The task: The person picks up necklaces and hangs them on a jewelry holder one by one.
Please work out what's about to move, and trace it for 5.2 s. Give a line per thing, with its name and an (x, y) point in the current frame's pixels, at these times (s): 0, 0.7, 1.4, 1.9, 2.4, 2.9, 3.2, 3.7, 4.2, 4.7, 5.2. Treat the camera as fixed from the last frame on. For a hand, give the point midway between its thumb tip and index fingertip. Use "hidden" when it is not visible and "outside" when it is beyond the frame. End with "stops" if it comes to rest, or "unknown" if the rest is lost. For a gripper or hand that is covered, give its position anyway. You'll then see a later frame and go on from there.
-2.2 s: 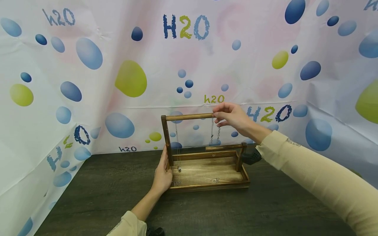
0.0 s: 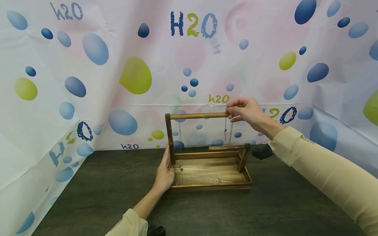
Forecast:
silver chain necklace with small dark charm: (229, 131) (222, 132) (213, 132) (206, 133) (202, 134) (197, 134) (196, 137) (195, 137) (193, 136) stops
right hand: (227, 108) (221, 109) (210, 111) (203, 112) (198, 113) (193, 113) (192, 116) (193, 121) (194, 121) (198, 118) (193, 129)

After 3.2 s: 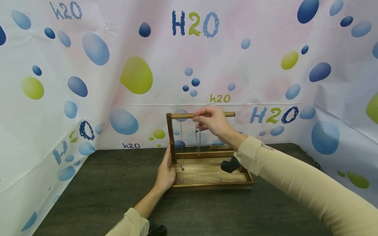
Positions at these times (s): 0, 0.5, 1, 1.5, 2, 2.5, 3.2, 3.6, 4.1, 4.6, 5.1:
right hand: (193, 117) (195, 122) (196, 121) (200, 118) (195, 130) (183, 154) (181, 170) (178, 174) (176, 179) stops

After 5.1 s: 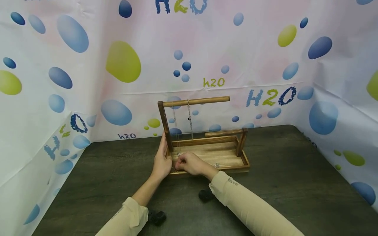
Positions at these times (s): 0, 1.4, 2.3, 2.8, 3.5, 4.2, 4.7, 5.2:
silver chain necklace with bronze pendant: (175, 170) (177, 164) (177, 159) (176, 157) (174, 152) (176, 147) (177, 141) (177, 138)
right hand: (175, 168) (178, 153) (176, 144) (172, 139) (169, 127) (169, 117) (168, 112) (170, 110)

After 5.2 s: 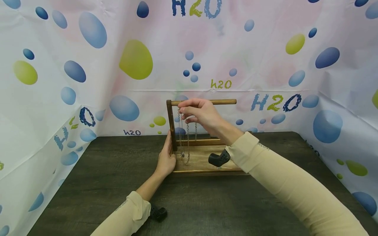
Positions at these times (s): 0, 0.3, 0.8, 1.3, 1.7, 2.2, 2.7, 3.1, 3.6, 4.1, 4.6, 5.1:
silver chain necklace with bronze pendant: (185, 136) (187, 135) (189, 134) (195, 134) (197, 134) (199, 134) (201, 134) (203, 133) (205, 133) (208, 132) (212, 131) (216, 130)
right hand: (179, 108) (180, 108) (185, 108) (190, 109) (193, 109) (196, 108) (198, 106) (200, 106) (203, 105) (207, 106) (212, 105) (216, 104)

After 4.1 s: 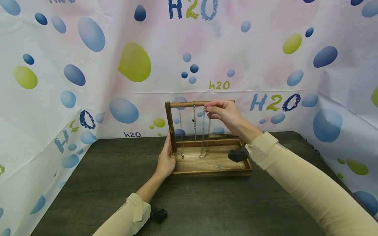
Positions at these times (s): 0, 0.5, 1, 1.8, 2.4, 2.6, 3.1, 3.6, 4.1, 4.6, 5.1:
silver chain necklace with bronze pendant: (206, 133) (210, 132) (214, 131) (221, 130) (228, 129) (230, 129) (240, 125) (242, 123) (235, 122) (230, 122) (228, 121)
right hand: (205, 107) (210, 106) (214, 105) (221, 103) (229, 102) (233, 101) (242, 99) (245, 95) (238, 95) (232, 93) (229, 94)

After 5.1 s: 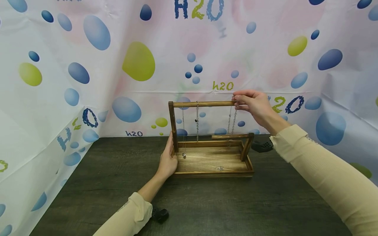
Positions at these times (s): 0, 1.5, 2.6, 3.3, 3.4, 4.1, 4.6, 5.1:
silver chain necklace with bronze pendant: (232, 122) (221, 122) (210, 126) stops
right hand: (233, 95) (221, 97) (210, 103) (209, 109) (209, 109) (209, 111) (210, 111) (198, 124)

